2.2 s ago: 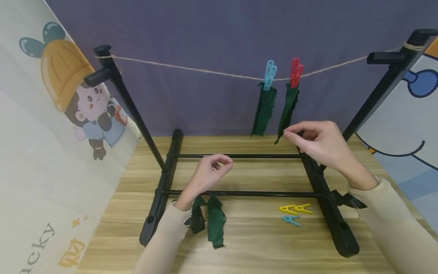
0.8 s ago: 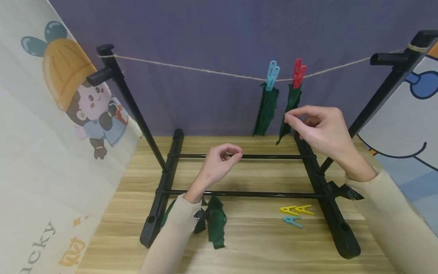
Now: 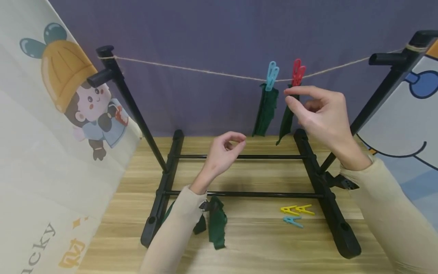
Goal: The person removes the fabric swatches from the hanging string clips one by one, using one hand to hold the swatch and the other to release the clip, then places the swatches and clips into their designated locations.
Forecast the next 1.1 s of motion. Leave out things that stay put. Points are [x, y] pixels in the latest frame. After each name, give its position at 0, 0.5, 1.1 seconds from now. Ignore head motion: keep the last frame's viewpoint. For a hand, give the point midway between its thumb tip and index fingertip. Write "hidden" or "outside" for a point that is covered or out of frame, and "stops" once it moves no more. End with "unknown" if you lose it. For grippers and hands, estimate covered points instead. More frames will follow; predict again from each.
left hand: [248, 141] [252, 131] [261, 118]
right hand: [290, 96] [288, 78] [279, 58]

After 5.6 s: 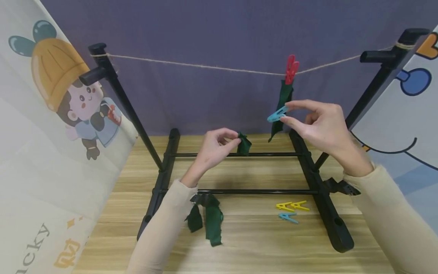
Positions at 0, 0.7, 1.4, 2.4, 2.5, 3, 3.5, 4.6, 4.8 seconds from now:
light blue clothespin: [278, 114] [278, 127] [277, 137] [280, 149] [280, 150] [282, 155] [282, 159] [283, 169] [284, 170]
dark green fabric swatch: [244, 145] [240, 150] [239, 156] [235, 162] [235, 164] [238, 171] [238, 177] [240, 187] [240, 190]
left hand: [242, 139] [239, 146] [237, 153] [234, 162] [234, 164] [236, 172] [237, 178] [239, 191] [238, 194]
right hand: [287, 114] [287, 125] [286, 137] [288, 148] [288, 149] [290, 155] [290, 159] [291, 168] [293, 170]

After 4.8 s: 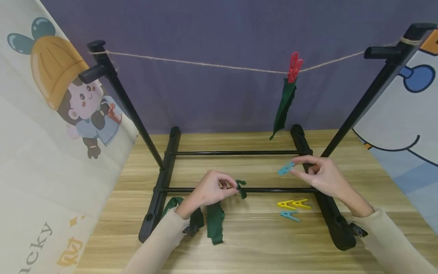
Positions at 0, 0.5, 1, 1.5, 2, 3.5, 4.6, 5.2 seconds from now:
light blue clothespin: [286, 168] [286, 175] [286, 179] [288, 190] [296, 201] [303, 216] stops
dark green fabric swatch: [242, 189] [240, 194] [240, 198] [238, 201] [236, 204] [234, 210] stops
left hand: [240, 193] [238, 196] [237, 203] [236, 208] [234, 213] [231, 211] [235, 202] [238, 197]
right hand: [295, 168] [294, 175] [294, 179] [296, 190] [305, 201] [313, 209] [307, 187] [308, 177]

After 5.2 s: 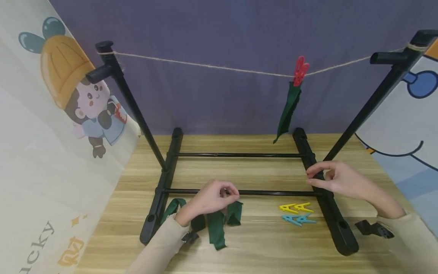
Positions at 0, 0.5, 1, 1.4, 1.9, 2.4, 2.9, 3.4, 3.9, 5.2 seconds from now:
left hand: [241, 199] [243, 195] [247, 191] [247, 187] [251, 185] [256, 179] [260, 172] [260, 162] [264, 154] [274, 133]
right hand: [311, 180] [311, 168] [312, 161] [313, 156] [312, 150] [318, 143] [320, 136] [322, 129] [320, 120] [317, 96]

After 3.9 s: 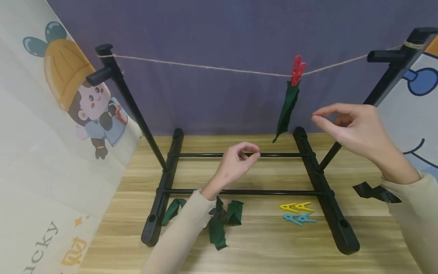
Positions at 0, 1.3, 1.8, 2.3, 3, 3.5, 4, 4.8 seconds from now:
red clothespin: [298, 71] [298, 71] [298, 71] [296, 70] [301, 75] [302, 74] [306, 69] [318, 62]
dark green fabric swatch: [287, 110] [287, 110] [287, 110] [287, 110] [287, 112] [283, 114] [282, 113] [270, 133]
left hand: [262, 154] [273, 133] [279, 126] [284, 116] [285, 116] [281, 117] [280, 115] [274, 122]
right hand: [318, 120] [315, 95] [314, 75] [308, 57] [311, 66] [313, 69] [318, 63] [336, 54]

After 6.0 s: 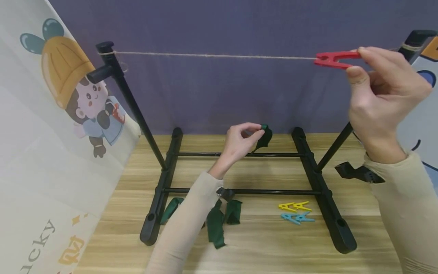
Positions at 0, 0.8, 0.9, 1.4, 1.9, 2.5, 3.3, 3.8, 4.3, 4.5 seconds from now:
red clothespin: [335, 59] [325, 72] [324, 76] [315, 90] [307, 103] [302, 113] [300, 128] [298, 132] [298, 137] [298, 139]
dark green fabric swatch: [264, 137] [267, 133] [268, 135] [268, 140] [268, 145] [266, 148] [264, 155] [264, 158] [260, 163] [261, 165]
left hand: [265, 130] [265, 130] [266, 131] [267, 137] [267, 141] [265, 145] [261, 150] [261, 153] [259, 158] [259, 160]
right hand: [358, 55] [345, 66] [342, 70] [331, 85] [321, 100] [315, 114] [309, 125] [307, 131] [306, 136] [306, 138]

